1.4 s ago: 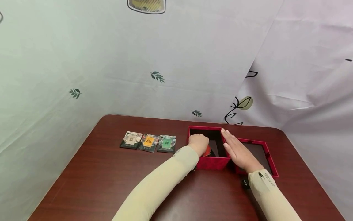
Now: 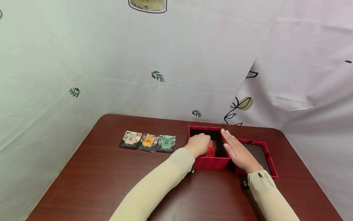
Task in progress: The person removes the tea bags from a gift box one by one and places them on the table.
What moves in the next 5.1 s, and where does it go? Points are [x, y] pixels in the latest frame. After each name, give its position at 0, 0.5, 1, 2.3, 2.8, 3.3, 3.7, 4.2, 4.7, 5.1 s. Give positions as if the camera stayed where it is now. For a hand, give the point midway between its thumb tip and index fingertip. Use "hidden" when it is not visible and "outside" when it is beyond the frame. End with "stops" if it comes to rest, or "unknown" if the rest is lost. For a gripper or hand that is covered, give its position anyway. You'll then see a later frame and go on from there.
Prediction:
red tea bag packet: [211, 149] [212, 148] [209, 145] [163, 141] [139, 148] [128, 157] [124, 159] stops
left hand: [207, 147] [211, 145] [205, 136] [156, 131] [133, 138] [124, 147] [119, 152] [119, 152] [120, 150] [131, 142]

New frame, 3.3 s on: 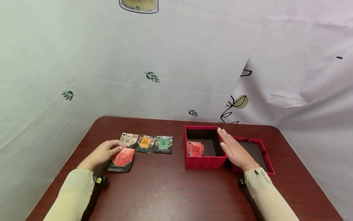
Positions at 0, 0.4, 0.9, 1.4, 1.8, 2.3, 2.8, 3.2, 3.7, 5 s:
red tea bag packet: [196, 150] [196, 150] [196, 150] [196, 150] [196, 150] [196, 150] [196, 150] [196, 150] [196, 150] [205, 152]
left hand: [120, 149] [115, 154] [116, 154] [117, 152] [127, 144] [151, 139] [178, 134] [195, 140] [200, 144] [200, 149]

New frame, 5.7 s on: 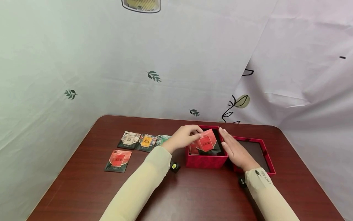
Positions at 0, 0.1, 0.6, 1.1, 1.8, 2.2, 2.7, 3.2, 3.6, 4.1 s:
red tea bag packet: [206, 144] [204, 142] [195, 140] [184, 145] [164, 150] [152, 153] [143, 159] [141, 160] [138, 164] [138, 163]
left hand: [201, 137] [200, 135] [188, 130] [177, 137] [155, 143] [144, 146] [137, 152] [136, 153] [137, 156] [142, 153]

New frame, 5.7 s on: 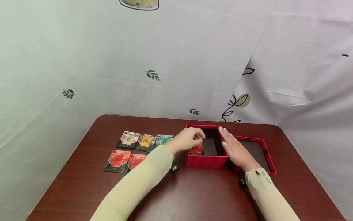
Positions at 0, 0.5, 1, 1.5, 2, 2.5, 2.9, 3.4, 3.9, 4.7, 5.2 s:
red tea bag packet: [196, 149] [196, 149] [199, 150] [202, 150] [205, 151] [205, 151] [204, 147] [196, 140] [185, 140] [167, 156] [160, 165]
left hand: [201, 141] [202, 143] [195, 151] [196, 151] [202, 147] [206, 144] [203, 137] [192, 129] [180, 129] [165, 144] [160, 154]

